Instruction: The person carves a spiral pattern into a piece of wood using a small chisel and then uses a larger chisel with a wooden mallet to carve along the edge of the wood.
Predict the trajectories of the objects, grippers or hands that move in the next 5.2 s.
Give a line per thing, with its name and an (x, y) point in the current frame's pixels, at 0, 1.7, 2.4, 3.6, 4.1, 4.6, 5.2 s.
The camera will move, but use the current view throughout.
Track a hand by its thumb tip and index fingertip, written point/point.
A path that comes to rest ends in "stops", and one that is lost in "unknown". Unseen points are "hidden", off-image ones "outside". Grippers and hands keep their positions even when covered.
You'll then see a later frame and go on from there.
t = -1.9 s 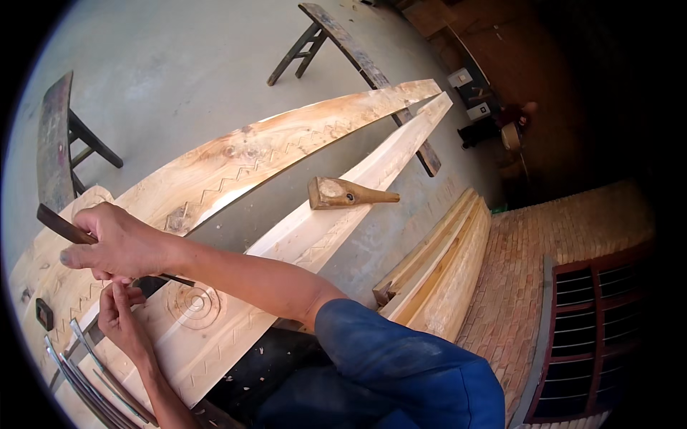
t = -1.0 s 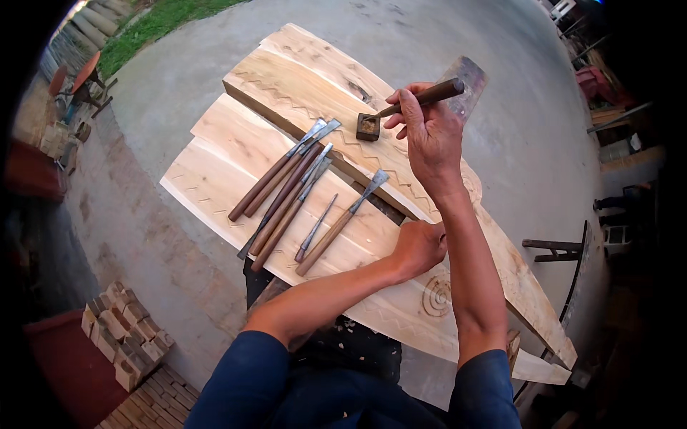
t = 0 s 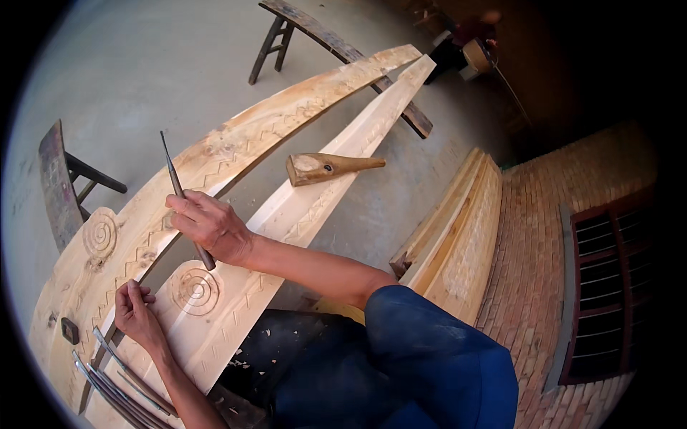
long narrow chisel with dark wooden handle: (185, 204) (205, 224) (103, 267) (121, 286) (134, 282) (116, 277) (122, 279)
left hand: (130, 282)/(138, 283) (159, 299)/(156, 297) (153, 292)/(148, 286) (167, 284)/(156, 281) (162, 282)/(149, 277) (140, 287)/(128, 278) (147, 286)/(137, 277)
right hand: (186, 226)/(184, 222) (197, 228)/(193, 210) (67, 239)/(77, 267) (74, 267)/(86, 289) (77, 265)/(91, 285) (59, 258)/(73, 279) (64, 267)/(79, 285)

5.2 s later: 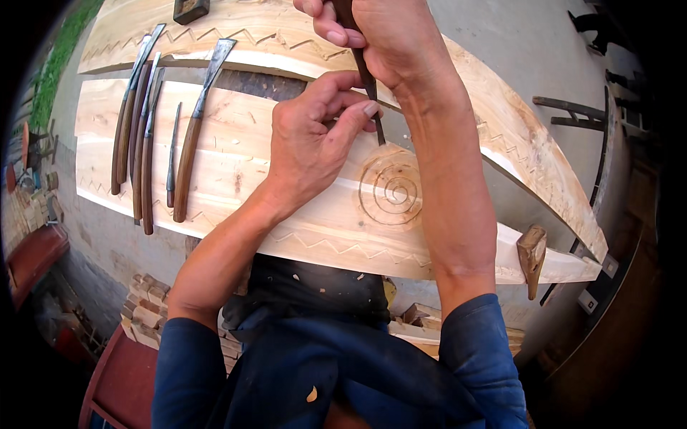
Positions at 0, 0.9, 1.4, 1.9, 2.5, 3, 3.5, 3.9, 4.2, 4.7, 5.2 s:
long narrow chisel with dark wooden handle: (362, 62) (368, 71) (366, 72) (360, 75) (369, 70) (350, 73) (352, 74) (344, 77) (338, 79) (361, 68) (348, 68)
left hand: (363, 105)/(363, 81) (368, 108)/(364, 83) (367, 107)/(365, 84) (367, 106)/(361, 88) (373, 107)/(361, 82) (371, 99)/(362, 76) (373, 97)/(363, 76) (367, 98)/(356, 83) (364, 104)/(347, 92) (387, 121)/(371, 95) (376, 106)/(370, 106)
right hand: outside outside outside outside outside outside outside outside/(285, 7) outside/(285, 22) outside/(298, 14) outside

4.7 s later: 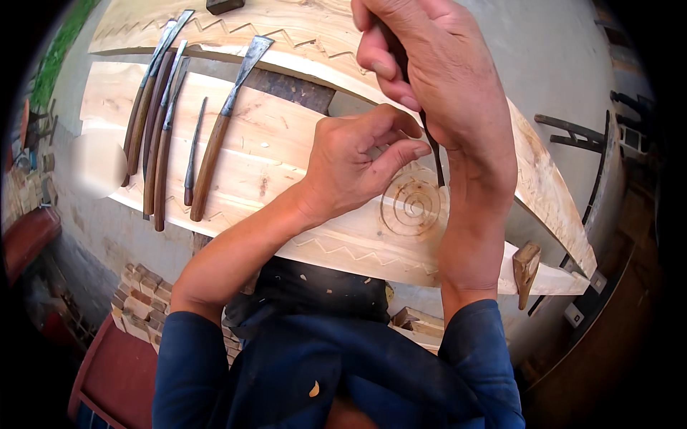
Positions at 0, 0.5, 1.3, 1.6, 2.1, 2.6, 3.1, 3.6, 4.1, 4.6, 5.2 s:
long narrow chisel with dark wooden handle: (413, 94) (395, 89) (380, 96) (371, 93) (407, 91) (403, 91) (384, 93) (364, 90) (364, 100) (353, 111) (351, 107)
left hand: (419, 141)/(406, 114) (409, 125)/(402, 123) (404, 123)/(386, 115) (394, 122)/(381, 120) (409, 124)/(403, 116) (404, 120)/(400, 114) (395, 126)/(387, 118) (385, 132)/(380, 111) (384, 131)/(373, 123) (380, 129)/(371, 115) (380, 129)/(370, 122)
right hand: outside/(360, 29) outside/(356, 12) outside/(336, 25) outside/(329, 36) outside/(375, 2) outside/(374, 6) outside/(347, 25) outside/(307, 30) outside/(301, 36) (278, 0)/(289, 51) (287, 13)/(296, 54)

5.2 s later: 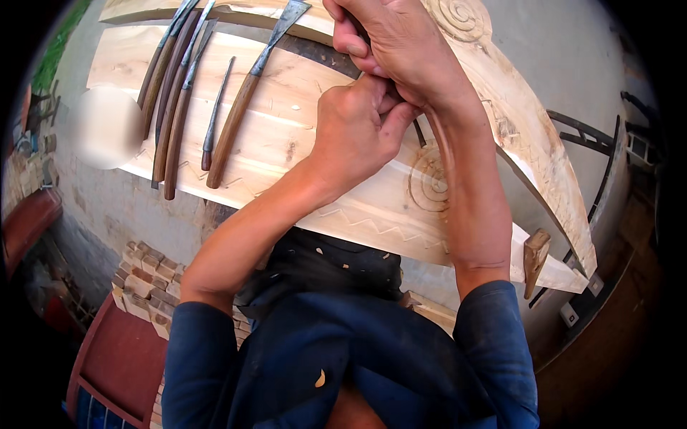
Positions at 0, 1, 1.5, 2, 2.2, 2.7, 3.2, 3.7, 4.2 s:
long narrow chisel with dark wooden handle: (386, 77) (387, 45) (322, 72) (333, 68) (337, 68) (348, 56) (348, 70) (337, 104) (312, 149)
left hand: (410, 104)/(400, 95) (413, 102)/(402, 100) (135, 5)/outside unknown
right hand: outside/(337, 19) outside/(350, 25) (288, 52)/(302, 30) (295, 43)/(309, 24) (298, 41)/(313, 25) (312, 34)/(335, 15) (295, 46)/(325, 22) (302, 70)/(320, 30) (258, 154)/(260, 123)

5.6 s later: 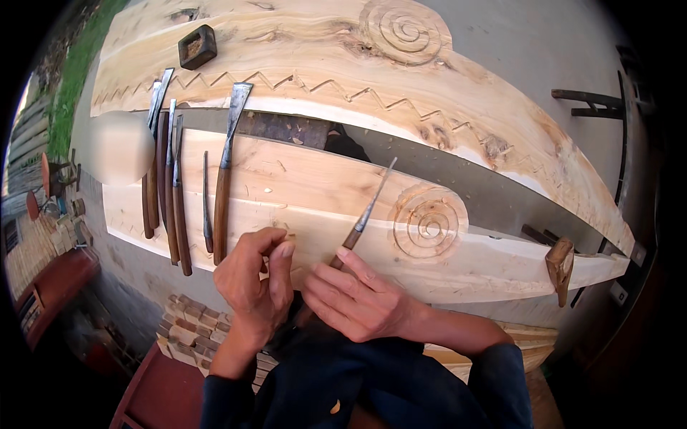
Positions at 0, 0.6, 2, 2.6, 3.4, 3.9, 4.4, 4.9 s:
long narrow chisel with dark wooden handle: (349, 241) (286, 228) (268, 215) stops
short thin metal chisel: (206, 204) (206, 204) (129, 49) (148, 57) (395, 138) (400, 140) (422, 165) (443, 171)
wooden mallet: (560, 267) (560, 267) (557, 253) (553, 253) (483, 293) (485, 273) (520, 240) (633, 229)
left hand: (287, 240)/(279, 233) (285, 278)/(270, 266) (141, 58)/(158, 39) (161, 45)/(170, 45) (412, 162)/(409, 159) (413, 163)/(407, 160) (423, 178)/(411, 166) (434, 190)/(427, 172)
right hand: (325, 303)/(315, 287) (309, 276)/(288, 261) (563, 247)/(573, 236) (541, 251)/(573, 237) (523, 285)/(471, 258) (494, 287)/(472, 235) (484, 273)/(512, 218) (584, 221)/(637, 213)

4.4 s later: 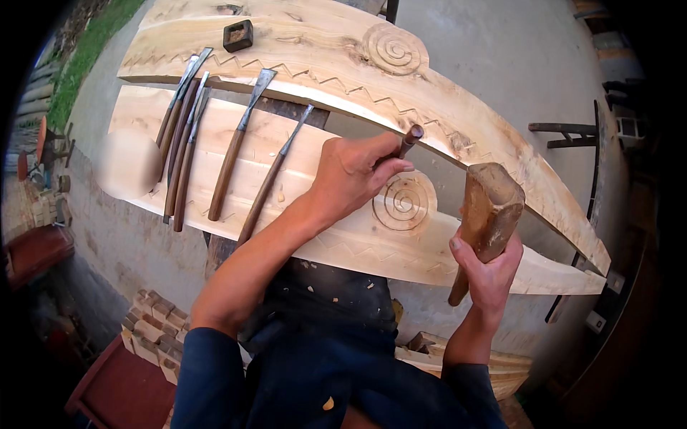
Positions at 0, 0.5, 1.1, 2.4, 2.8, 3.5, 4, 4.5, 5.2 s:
short thin metal chisel: (401, 150) (418, 154) (421, 159) (425, 158) (427, 166) (427, 166) (425, 166) (418, 165) (398, 157)
wooden mallet: (486, 220) (575, 168) (485, 154) (500, 155) (490, 150) (573, 189) (523, 154) (484, 151) (521, 157)
left hand: (402, 161)/(393, 151) (410, 170)/(405, 154) (412, 169)/(418, 155) (407, 165)/(405, 159) (405, 171)/(405, 162) (404, 172)/(407, 166) (400, 173)/(406, 165) (394, 172)/(396, 164) (380, 169)/(387, 160)
right hand: (455, 241)/(477, 197) (530, 171)/(573, 150) (498, 173)/(502, 108) (497, 167)/(517, 114) (499, 162)/(522, 122) (515, 166)/(556, 142) (493, 168)/(529, 128) (494, 170)/(508, 114) (488, 159)/(527, 140)

